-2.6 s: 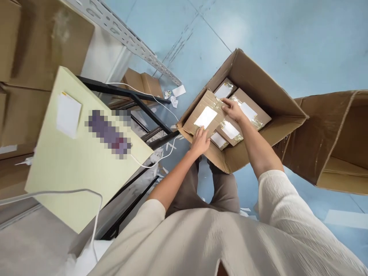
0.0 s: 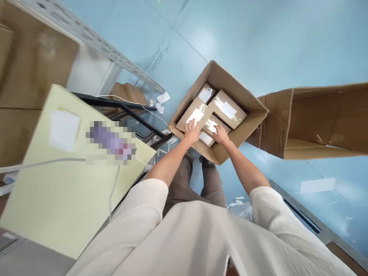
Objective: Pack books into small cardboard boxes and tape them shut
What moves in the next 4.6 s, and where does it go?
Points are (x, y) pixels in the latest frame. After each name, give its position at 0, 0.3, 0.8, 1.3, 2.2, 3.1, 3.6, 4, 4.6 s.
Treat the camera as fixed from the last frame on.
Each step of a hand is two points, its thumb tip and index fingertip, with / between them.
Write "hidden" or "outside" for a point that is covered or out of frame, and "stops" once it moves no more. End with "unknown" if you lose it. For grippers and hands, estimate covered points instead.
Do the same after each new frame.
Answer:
left hand: (198, 134)/(199, 122) (198, 148)/(202, 135) (151, 194)/(145, 174) (106, 261)/(90, 250) outside outside outside outside outside
right hand: (213, 133)/(212, 126) (210, 141)/(209, 132) (176, 174)/(169, 161) (110, 237)/(103, 225) outside outside outside outside outside

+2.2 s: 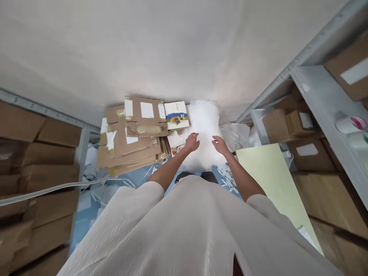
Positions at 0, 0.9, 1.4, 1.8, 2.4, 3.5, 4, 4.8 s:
flattened cardboard box with white labels: (145, 116) (146, 115) (149, 117) (136, 110) (133, 121) stops
white book with blue and yellow cover art: (177, 115) (177, 115) (177, 115) (177, 115) (174, 115) (199, 116) (238, 147) (276, 190)
left hand: (197, 142)/(199, 134) (160, 135)/(160, 129) (140, 133)/(133, 126) (129, 133)/(119, 125) (161, 130)/(164, 123) (186, 129)/(187, 125) (221, 150)/(225, 146) (259, 181)/(261, 180)
right hand: (211, 140)/(210, 137) (177, 135)/(177, 135) (166, 133)/(168, 132) (157, 130)/(160, 128) (183, 126)/(183, 124) (205, 128)/(208, 128) (241, 161)/(243, 160) (269, 203)/(270, 202)

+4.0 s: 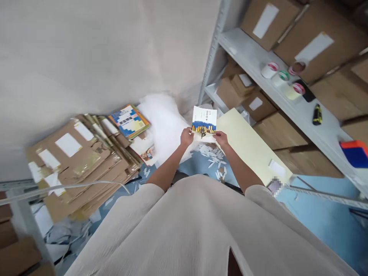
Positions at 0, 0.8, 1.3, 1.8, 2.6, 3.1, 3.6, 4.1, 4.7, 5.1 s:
white book with blue and yellow cover art: (204, 124) (248, 144) (248, 142) (247, 143) (254, 135) (243, 125) (249, 133) (250, 135) (255, 126) (248, 128)
left hand: (192, 134)/(193, 129) (234, 145)/(235, 143) (236, 143)/(239, 141) (236, 146)/(238, 144) (252, 136)/(249, 139) (240, 124)/(237, 125) (235, 136)/(235, 133) (235, 142)/(236, 138) (249, 128)/(245, 133) (238, 128)/(239, 127)
right hand: (212, 135)/(214, 134) (248, 157)/(248, 156) (249, 153)/(249, 153) unknown

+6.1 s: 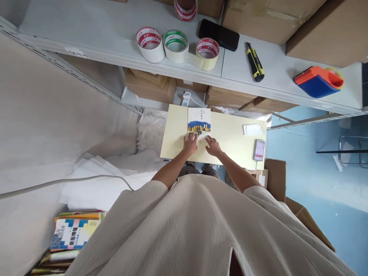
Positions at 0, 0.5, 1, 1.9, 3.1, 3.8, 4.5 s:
white book with blue and yellow cover art: (199, 123) (184, 123) stops
orange and blue tape dispenser: (318, 81) (318, 81) (318, 81) (317, 84) (249, 144) (256, 151) (244, 153)
left hand: (195, 146)/(197, 134) (184, 145)/(180, 131) (181, 142)/(179, 130) (231, 138)/(232, 128) (228, 150)/(228, 145) (215, 150)/(215, 144) (171, 183)/(169, 175)
right hand: (206, 147)/(204, 138) (192, 146)/(189, 139) (194, 139)/(193, 134) (317, 91)/(322, 77) (245, 150)/(245, 147) (235, 144)/(237, 141) (183, 168)/(183, 168)

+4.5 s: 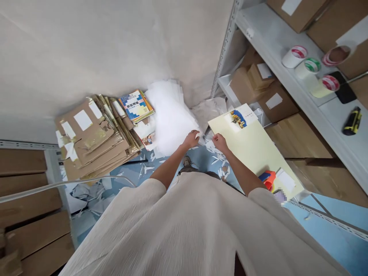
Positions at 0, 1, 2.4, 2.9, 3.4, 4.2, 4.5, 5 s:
thin white foam wrap: hidden (180, 126) (185, 126) (196, 122) (225, 135) (235, 142) (233, 140) (232, 138)
left hand: (197, 137)/(200, 132) (172, 138)/(174, 131) (172, 137)/(173, 130) (178, 131)/(179, 125) (210, 135)/(213, 131) (218, 142)/(222, 137) (221, 137)/(224, 132) (219, 122)/(219, 123)
right hand: (213, 138)/(213, 138) (192, 121)/(193, 120) (198, 119)/(199, 121) (212, 122)/(212, 123) unknown

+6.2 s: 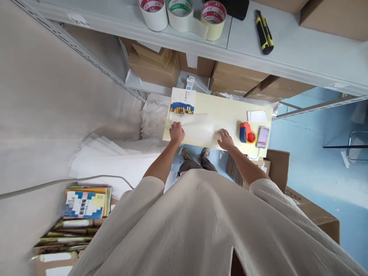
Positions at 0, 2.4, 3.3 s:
white book with blue and yellow cover art: (183, 103) (202, 85) (204, 128)
thin white foam wrap: (198, 129) (198, 131) (219, 133)
left hand: (180, 128)/(181, 126) (191, 136)/(187, 121) (198, 138)/(195, 128)
right hand: (218, 140)/(218, 132) (209, 96)/(209, 96) (226, 138)/(230, 135)

